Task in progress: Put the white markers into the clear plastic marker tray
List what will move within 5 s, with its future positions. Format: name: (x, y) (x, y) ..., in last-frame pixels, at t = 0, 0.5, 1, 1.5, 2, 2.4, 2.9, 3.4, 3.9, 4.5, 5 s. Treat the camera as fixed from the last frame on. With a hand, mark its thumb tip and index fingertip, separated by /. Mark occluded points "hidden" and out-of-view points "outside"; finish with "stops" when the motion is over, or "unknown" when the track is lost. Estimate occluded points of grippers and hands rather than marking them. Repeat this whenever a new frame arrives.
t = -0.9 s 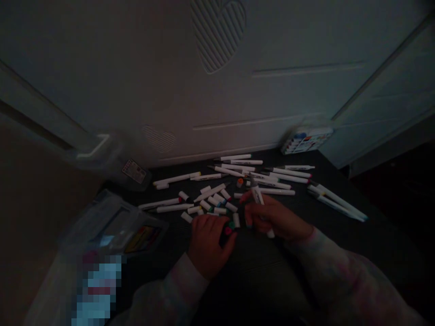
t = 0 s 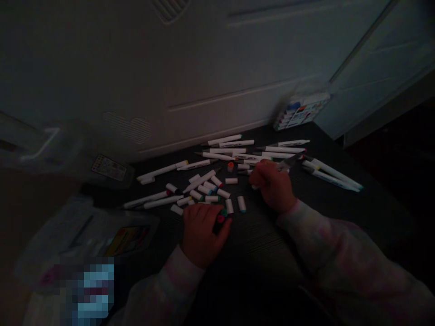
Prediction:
white marker with gray tip: (275, 170) (256, 179) (254, 175) (256, 171) (256, 173) (264, 168) (266, 165) (261, 170) stops
white cap with dark green end: hidden hidden hidden hidden hidden hidden hidden hidden (206, 228) (206, 217) (206, 216)
left hand: (227, 220)/(223, 211) (224, 215)/(223, 211) (223, 216)/(222, 210) (221, 215)/(222, 209) (219, 215)/(222, 207) (218, 213)/(220, 206) (217, 213)/(219, 204) (214, 214)/(215, 206) (199, 237)/(199, 229) (197, 222)/(205, 213) (192, 219)/(199, 213)
right hand: (254, 163)/(266, 177) (237, 175)/(248, 187) (233, 171)/(245, 184) (236, 166)/(248, 177) (238, 168)/(248, 179) (247, 160)/(257, 173) (247, 159)/(257, 171) (243, 162)/(250, 176) (243, 162)/(255, 175) stops

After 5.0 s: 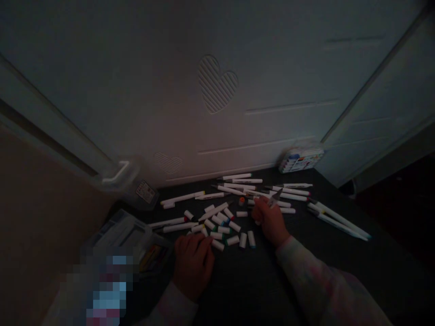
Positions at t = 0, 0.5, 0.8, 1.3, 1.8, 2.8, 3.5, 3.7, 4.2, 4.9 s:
white marker with gray tip: (270, 204) (270, 203) (292, 208) (266, 207) (265, 213) (255, 207) (264, 204) (268, 202) stops
left hand: (207, 246)/(213, 241) (207, 242)/(213, 238) (213, 241)/(217, 237) (215, 244)/(221, 239) (211, 246)/(219, 242) (209, 240)/(217, 238) (241, 256)/(246, 251) (235, 249)/(241, 242) (235, 247)/(239, 241) (241, 252)/(244, 240)
right hand: (253, 197)/(262, 208) (253, 197)/(262, 209) (271, 195)/(279, 210) (251, 202)/(259, 215) (247, 207)/(255, 219) (243, 199)/(246, 212) (249, 198)/(255, 210) (253, 195)/(259, 206) (254, 195)/(262, 206) (255, 194)/(263, 206)

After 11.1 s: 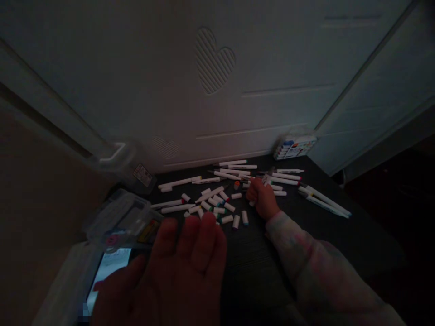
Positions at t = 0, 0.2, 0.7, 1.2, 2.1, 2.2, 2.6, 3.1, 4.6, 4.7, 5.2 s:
white marker with gray tip: (263, 184) (263, 184) (262, 186) (263, 184) (263, 183) (263, 183) (264, 184) (260, 188) (244, 204) (244, 203) (257, 190)
left hand: (130, 254)/(170, 223) (158, 246)/(174, 223) (194, 223)/(179, 214) (198, 217)/(198, 215) (232, 224)/(233, 213) (232, 224)/(232, 212) (234, 223)/(233, 212) (233, 223)/(233, 213) (232, 221)/(228, 222) (231, 221)/(228, 223) (228, 219)/(227, 220)
right hand: (250, 178)/(259, 188) (250, 178)/(259, 189) (250, 178)/(258, 189) (250, 178)/(258, 189) (248, 178)/(256, 188) (248, 178)/(256, 188) (250, 178)/(257, 188) (254, 175)/(251, 187) (227, 209)/(232, 213) (227, 210)/(231, 213) (244, 188)/(248, 198)

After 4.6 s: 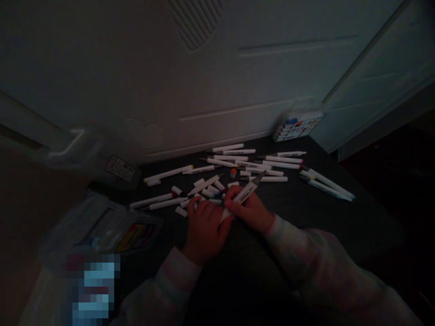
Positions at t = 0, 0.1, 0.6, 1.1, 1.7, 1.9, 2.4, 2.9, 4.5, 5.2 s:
white marker with gray tip: (242, 196) (242, 195) (256, 179) (262, 173) (263, 173) (263, 173) (263, 172) (262, 172) (262, 173) (248, 162)
left hand: (229, 215)/(224, 215) (228, 215)/(225, 216) (224, 213)/(223, 214) (219, 212)/(220, 213) (219, 213)/(221, 213) (219, 212)/(221, 213) (220, 213)/(221, 215) (218, 212)/(221, 215) (216, 214)/(220, 216) (215, 214)/(219, 218)
right hand: (223, 203)/(228, 206) (222, 205)/(227, 207) (242, 177)/(246, 189) (253, 165)/(256, 178) (255, 165)/(257, 177) (255, 166)/(256, 177) (255, 164)/(253, 176) (248, 170)/(249, 179) (253, 169)/(250, 179) (234, 171)/(234, 166)

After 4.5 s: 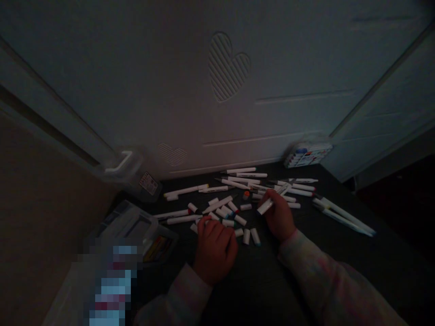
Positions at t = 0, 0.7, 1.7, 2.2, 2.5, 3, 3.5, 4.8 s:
white marker with gray tip: (275, 197) (262, 186) (247, 185) (245, 186) (252, 183) (292, 162) (292, 161) (295, 157)
left hand: (231, 234)/(235, 237) (230, 234)/(234, 238) (229, 233)/(233, 237) (230, 234)/(233, 237) (232, 234)/(234, 236) (234, 214)/(225, 197) (234, 205)/(218, 194) (228, 200)/(219, 191)
right hand: (266, 193)/(263, 202) (249, 193)/(248, 188) (246, 195)/(243, 194) (242, 199)/(240, 194) (244, 193)/(243, 190) (275, 167)/(275, 173) (274, 164)/(274, 170) (277, 161)/(276, 166)

